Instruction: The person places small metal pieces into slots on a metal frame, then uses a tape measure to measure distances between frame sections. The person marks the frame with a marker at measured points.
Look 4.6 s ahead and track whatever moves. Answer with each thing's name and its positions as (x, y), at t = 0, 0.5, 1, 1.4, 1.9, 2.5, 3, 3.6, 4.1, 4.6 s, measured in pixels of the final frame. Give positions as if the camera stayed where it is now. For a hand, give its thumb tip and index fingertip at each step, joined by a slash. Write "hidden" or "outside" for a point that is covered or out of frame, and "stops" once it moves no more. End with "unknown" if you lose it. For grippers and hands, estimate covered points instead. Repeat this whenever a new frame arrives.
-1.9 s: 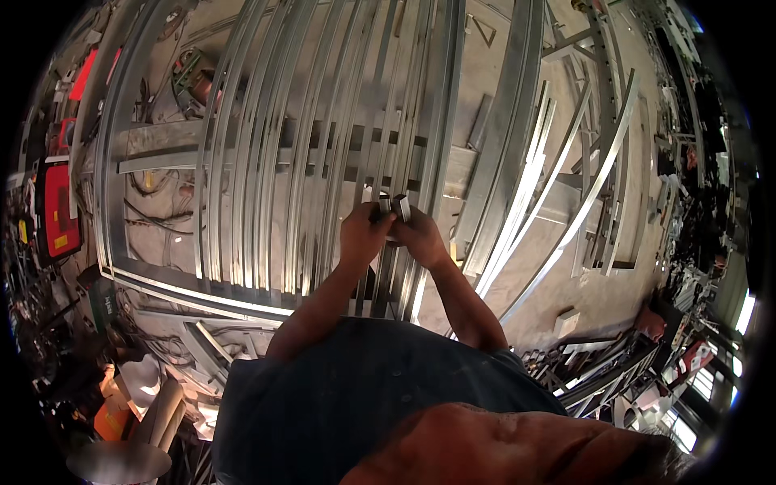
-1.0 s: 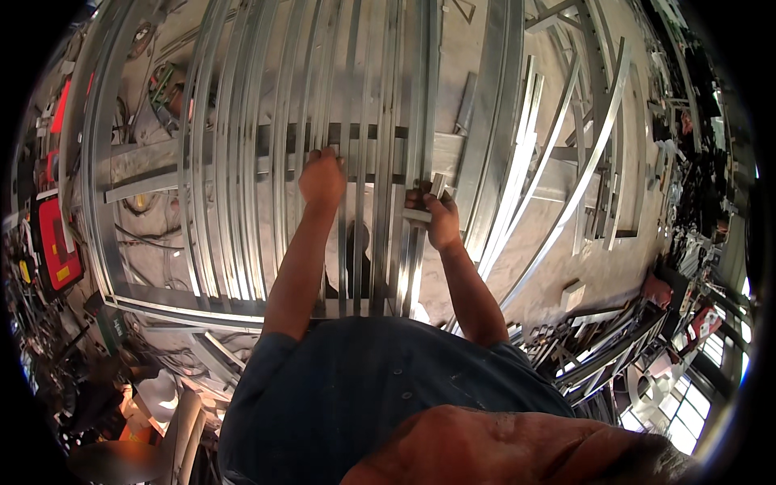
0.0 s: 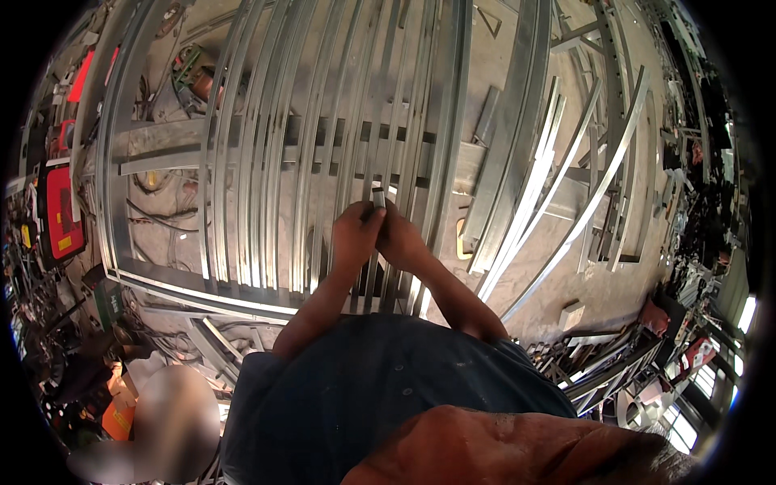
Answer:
short metal spacer: (378, 199) (331, 144) (318, 156) hidden hidden hidden hidden hidden hidden hidden
short metal spacer: hidden hidden hidden (378, 219) (317, 159) (315, 146) (313, 145) hidden hidden hidden
left hand: (385, 214)/(374, 208) (335, 159)/(329, 156) (323, 168)/(321, 160) (360, 205)/(356, 186) (323, 164)/(316, 161) (328, 154)/(317, 148) (329, 153)/(321, 149) (312, 177)/(300, 167) (319, 167)/(301, 161) (320, 176)/(302, 160)
right hand: (373, 232)/(383, 201) (395, 229)/(402, 209) (393, 232)/(397, 215) (390, 210)/(384, 201) (408, 180)/(433, 160) (439, 176)/(456, 167) stops

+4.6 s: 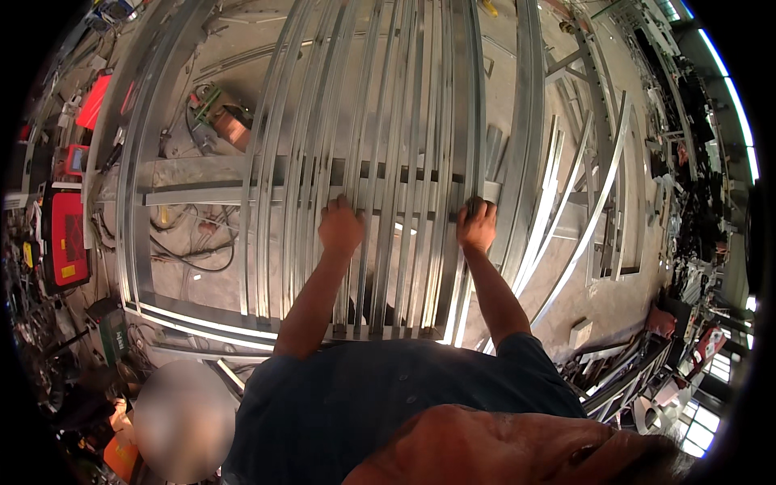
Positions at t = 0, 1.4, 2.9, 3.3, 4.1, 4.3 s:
handful of short metal spacers: hidden hidden hidden hidden (420, 441) (393, 431)
left hand: (359, 214)/(342, 199) (381, 436)/(390, 430) (388, 435)/(398, 433) (389, 436)/(398, 433) (415, 442)/(419, 431) (392, 429)/(395, 414)
right hand: (465, 207)/(476, 198) (407, 427)/(409, 428) (402, 395)/(409, 395) (404, 398)/(410, 399) (416, 439)/(417, 428) (399, 428)/(395, 409)

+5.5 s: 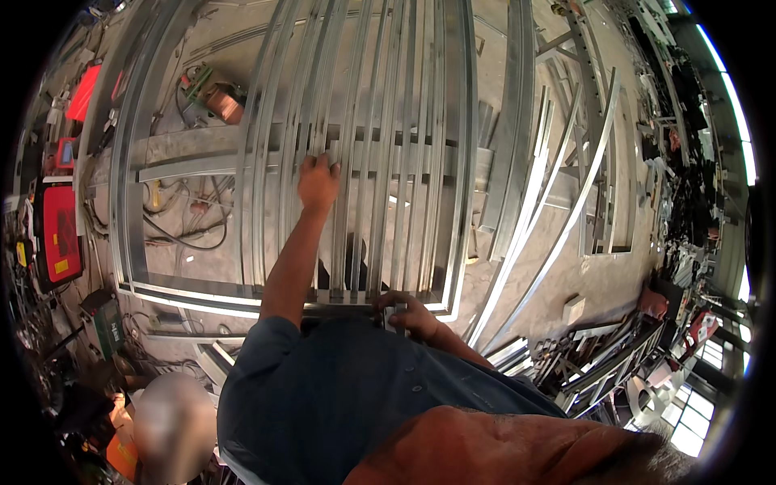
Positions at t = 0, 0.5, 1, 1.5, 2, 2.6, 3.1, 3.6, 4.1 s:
handful of short metal spacers: (393, 318) (381, 312) (364, 251) (364, 254) (364, 258) (361, 261) (357, 264) (345, 260) (330, 223)
left hand: (333, 169)/(324, 162) (319, 191)/(311, 178) (363, 261)/(355, 246) (319, 164)/(309, 157) (318, 166)/(311, 160) (306, 206)/(299, 191) (297, 201)/(292, 189) (293, 200)/(285, 190) (323, 232)/(321, 225)
right hand: (392, 321)/(379, 308) (380, 317)/(366, 306) (364, 243)/(362, 237) (365, 236)/(360, 230) (362, 241)/(360, 235) (358, 245)/(355, 241) (353, 248)/(351, 244) (340, 242)/(339, 238) (326, 224)/(324, 218)

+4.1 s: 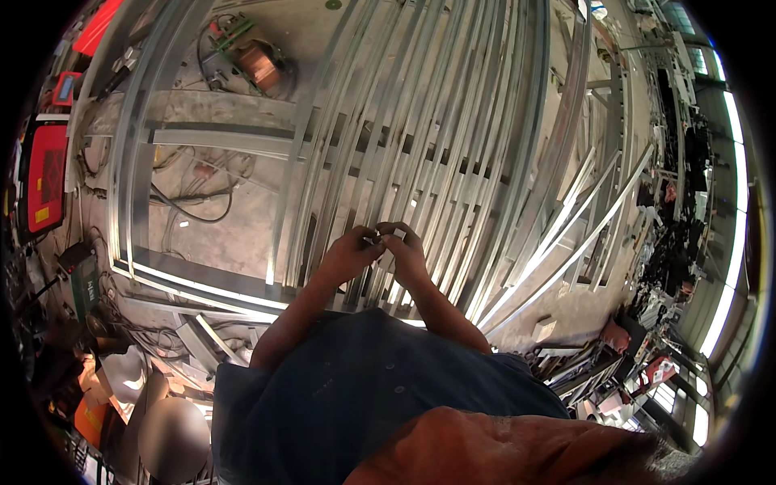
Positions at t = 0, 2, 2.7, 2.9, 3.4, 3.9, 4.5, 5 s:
handful of short metal spacers: (388, 240) (365, 199) (349, 213) (344, 219) hidden hidden hidden hidden
left hand: (382, 249)/(375, 238) (330, 170)/(325, 162) (327, 183)/(314, 164) (336, 231)/(330, 208) (283, 205)/(276, 196) (308, 160)/(298, 151) (308, 162)/(299, 144) (341, 284)/(331, 252)
right hand: (386, 241)/(380, 232) (334, 222)/(332, 213) (337, 222)/(331, 207) (340, 191)/(332, 189) (311, 180)/(309, 170) (320, 195)/(312, 186) (356, 250)/(342, 230) (342, 252)/(331, 240)

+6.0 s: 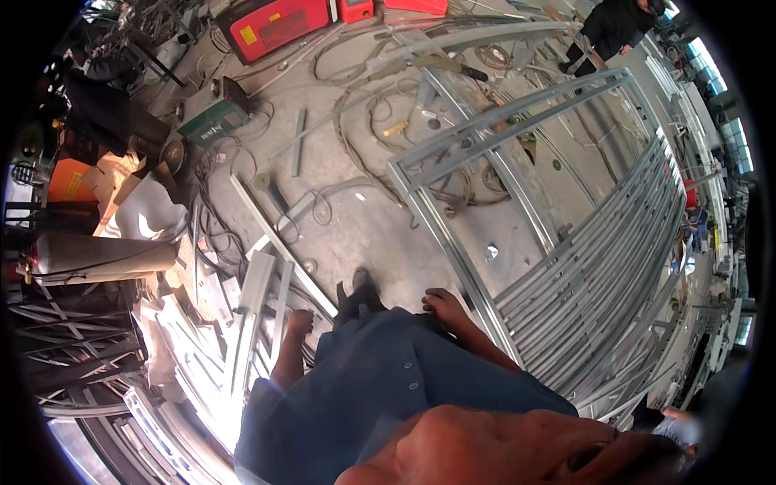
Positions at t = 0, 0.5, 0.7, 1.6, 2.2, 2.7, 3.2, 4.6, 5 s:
red tape measure: hidden hidden hidden hidden hidden outside (315, 75) (517, 195) (533, 209)
left hand: (315, 310)/(313, 318) (288, 207)/(286, 201) (274, 168)/(268, 160) (228, 29)/(223, 26) outside outside (304, 73)/(328, 81) (502, 194)/(511, 197) (515, 204)/(522, 207)
right hand: (429, 296)/(425, 293) (374, 221)/(376, 218) (354, 181)/(356, 179) (310, 64)/(316, 71) (297, 56)/(307, 63) (287, 3)/(288, 11) (318, 99)/(319, 103) (573, 317)/(566, 314) (573, 320)/(564, 319)

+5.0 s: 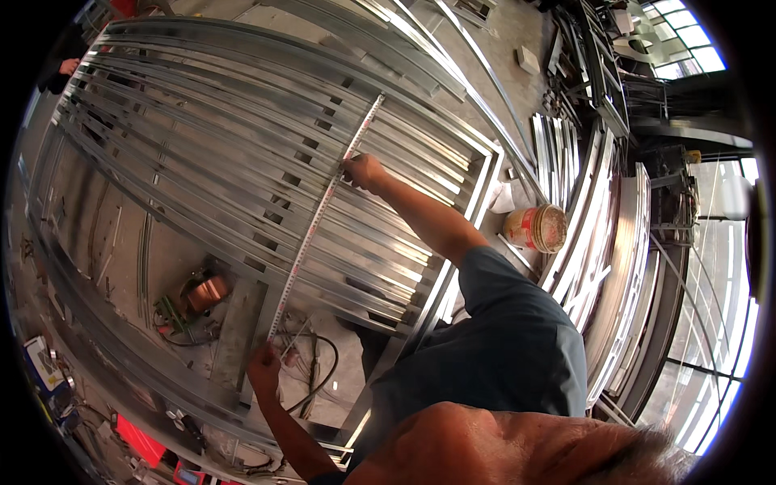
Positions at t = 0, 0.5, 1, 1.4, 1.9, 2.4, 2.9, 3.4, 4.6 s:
red tape measure: (269, 355) (265, 351) (269, 350) (270, 349) (286, 367) (350, 317) (319, 253) (306, 245) (306, 243)
left hand: (274, 358)/(267, 343) (276, 354)/(269, 340) (277, 353)/(272, 338) (275, 353)/(270, 337) (295, 365)/(287, 350) (306, 344)/(298, 335) (258, 371)/(265, 371) (251, 373)/(258, 376) (251, 373)/(258, 377)
right hand: (340, 163)/(344, 176) (348, 163)/(356, 172) (352, 158)/(358, 169) (352, 156)/(357, 168) (334, 175)/(335, 187) (325, 311)/(337, 313) (305, 259)/(310, 250) (300, 250)/(301, 245) (298, 252)/(304, 244)

